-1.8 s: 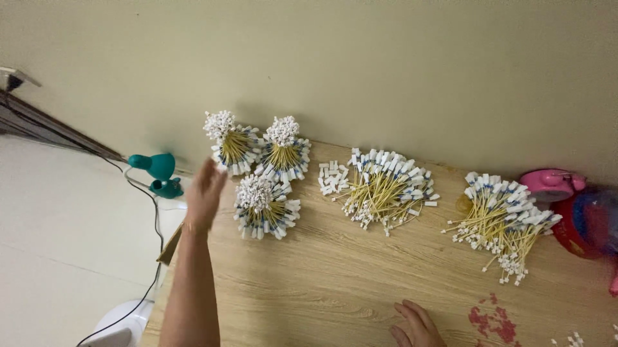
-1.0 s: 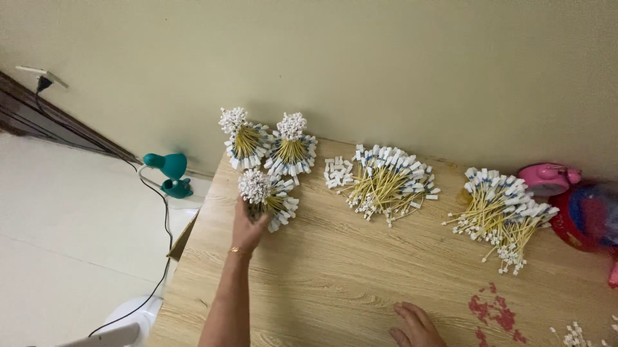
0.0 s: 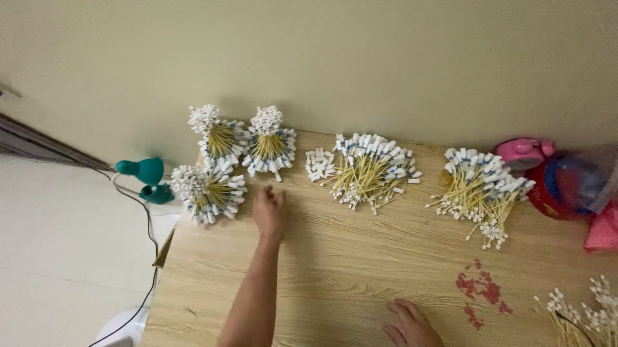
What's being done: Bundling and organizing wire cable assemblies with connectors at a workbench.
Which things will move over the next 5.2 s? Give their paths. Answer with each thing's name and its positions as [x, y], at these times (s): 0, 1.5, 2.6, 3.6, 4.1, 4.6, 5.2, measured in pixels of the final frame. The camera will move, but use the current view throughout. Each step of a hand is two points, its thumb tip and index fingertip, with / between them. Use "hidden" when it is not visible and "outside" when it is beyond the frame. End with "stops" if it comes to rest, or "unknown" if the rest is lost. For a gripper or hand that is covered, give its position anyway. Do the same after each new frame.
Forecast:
loose pile of yellow wires with white connectors: [372, 169] [380, 159] [406, 231] [409, 264] [403, 258] stops
left hand: [283, 193]/[270, 188] [392, 188]/[364, 153] [379, 264]/[377, 228] [375, 306]/[359, 278] [359, 306]/[351, 304] [356, 313]/[352, 312] [387, 271]/[383, 268]
right hand: [388, 329]/[391, 305] [434, 331]/[437, 307] [488, 314]/[489, 304] [484, 253]/[479, 250] [490, 321]/[497, 313] [488, 313]/[491, 311] [491, 319]/[492, 314]

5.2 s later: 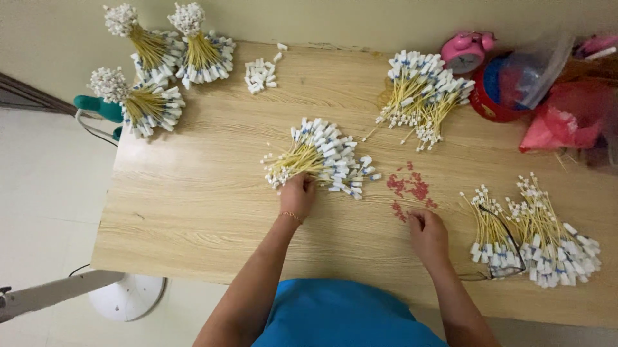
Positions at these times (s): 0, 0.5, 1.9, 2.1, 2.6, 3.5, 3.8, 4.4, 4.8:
single yellow wire with white connectors: [317, 206] [324, 203] [323, 216] [323, 218] [333, 215] [322, 231] [322, 226] [328, 229] [332, 227]
left hand: [313, 182]/[311, 180] [296, 215]/[299, 209] [307, 221]/[311, 218] [310, 223]/[313, 220] [312, 225]/[308, 212] [294, 239]/[297, 232] [293, 234]/[297, 230] [299, 235]/[303, 231] [306, 233]/[309, 229]
right hand: [410, 218]/[413, 214] [413, 218]/[416, 215] [331, 229]/[331, 227] [333, 227]/[331, 225] [329, 227]/[326, 222] [353, 207]/[353, 200] [408, 219]/[413, 216] [403, 232]/[405, 227] [390, 229]/[396, 229]

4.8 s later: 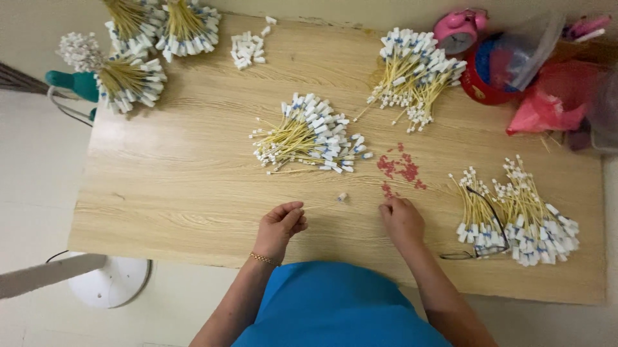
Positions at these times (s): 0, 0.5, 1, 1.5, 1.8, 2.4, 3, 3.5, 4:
single yellow wire with white connectors: [323, 204] [330, 195] [328, 194] [327, 197] [327, 199] [322, 207] [320, 211] [324, 225] [324, 225]
left hand: [298, 210]/[301, 207] [306, 204]/[307, 198] [303, 202]/[307, 196] [304, 205]/[300, 190] [309, 208]/[302, 191] [306, 209]/[304, 192] [308, 214]/[308, 198] [268, 203]/[265, 197] [274, 179]/[273, 178]
right hand: [381, 207]/[387, 207] [331, 208]/[329, 205] [323, 204]/[320, 202] [320, 206]/[319, 199] [318, 208]/[318, 202] [314, 213]/[314, 209] [317, 215]/[315, 213] [404, 198]/[408, 196] [399, 197]/[405, 197]

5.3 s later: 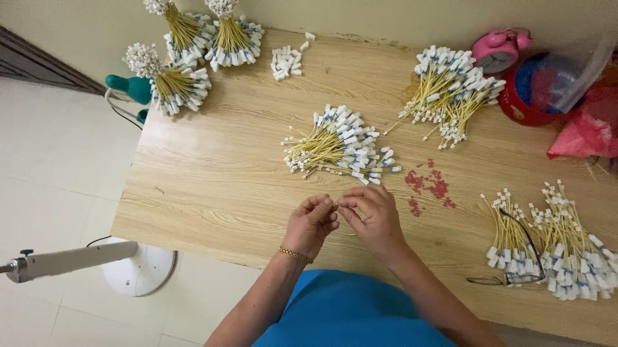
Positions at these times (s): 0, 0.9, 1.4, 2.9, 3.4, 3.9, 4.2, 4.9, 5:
single yellow wire with white connectors: [344, 201] [343, 210] [341, 216] [344, 236] stops
single yellow wire with white connectors: hidden hidden hidden [325, 174] [326, 181] [328, 178] [329, 179] [339, 193] [341, 197]
left hand: [325, 200]/[327, 200] [329, 208]/[329, 197] [329, 213]/[330, 204] [303, 175]/[301, 170] [300, 182]/[294, 180] [302, 186]/[298, 183] [303, 188]/[303, 184] [319, 200]/[324, 194] [322, 202]/[326, 197]
right hand: [342, 208]/[343, 202] [337, 215]/[338, 210] [336, 218]/[337, 216] [429, 208]/[432, 207] [421, 219]/[427, 215] [423, 216]/[428, 215] [426, 209]/[427, 209] [347, 208]/[345, 204] [344, 210]/[342, 203]

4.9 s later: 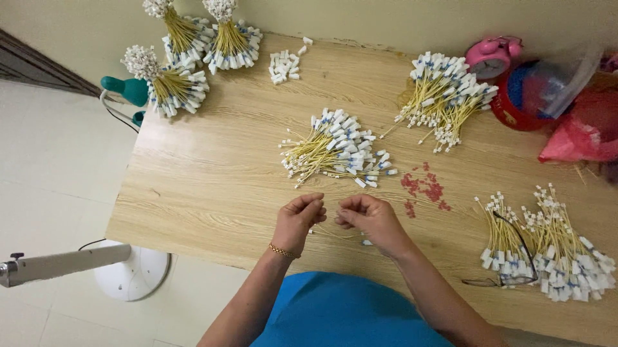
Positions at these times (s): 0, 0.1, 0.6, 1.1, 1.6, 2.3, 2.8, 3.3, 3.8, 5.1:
single yellow wire with white connectors: [336, 196] [338, 200] [343, 206] [343, 215] [340, 221] [335, 233] stops
single yellow wire with white connectors: hidden hidden hidden hidden hidden hidden [322, 186] [336, 188] [341, 205] [340, 222]
left hand: [316, 202]/[321, 197] [320, 205]/[323, 200] [329, 212]/[325, 196] [330, 214]/[329, 198] [326, 224]/[326, 202] [296, 202]/[290, 194] [300, 192]/[295, 193] [311, 196]/[313, 192] [326, 208]/[324, 196] [330, 222]/[330, 204]
right hand: [344, 211]/[342, 207] [342, 212]/[339, 206] [338, 214]/[338, 208] [339, 218]/[342, 215] [338, 225]/[336, 222] [409, 210]/[409, 206] [413, 209]/[417, 205] [386, 195]/[385, 192] [343, 210]/[340, 204] [339, 227]/[336, 223]

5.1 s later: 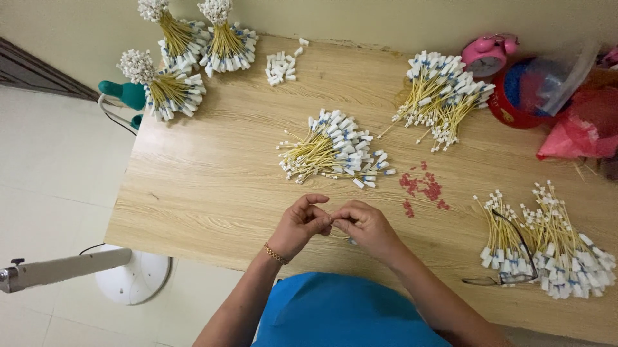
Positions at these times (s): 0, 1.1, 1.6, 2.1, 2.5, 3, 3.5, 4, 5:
single yellow wire with white connectors: hidden hidden [337, 178] [338, 185] [342, 192] [341, 197] [341, 205] [339, 211] [328, 218]
left hand: [327, 218]/[327, 201] [300, 170]/[302, 166] [312, 180]/[310, 171] [310, 197]/[311, 192] [321, 203]/[324, 197] [323, 206]/[323, 197] [326, 207]/[324, 194] [325, 210]/[326, 196] [301, 184]/[297, 177]
right hand: [337, 224]/[333, 220] [430, 215]/[431, 210] [411, 202]/[418, 199] [413, 199]/[416, 199] [362, 201]/[356, 199] [339, 208]/[337, 202] [336, 210]/[337, 205] [332, 215]/[333, 211] [336, 225]/[336, 217]

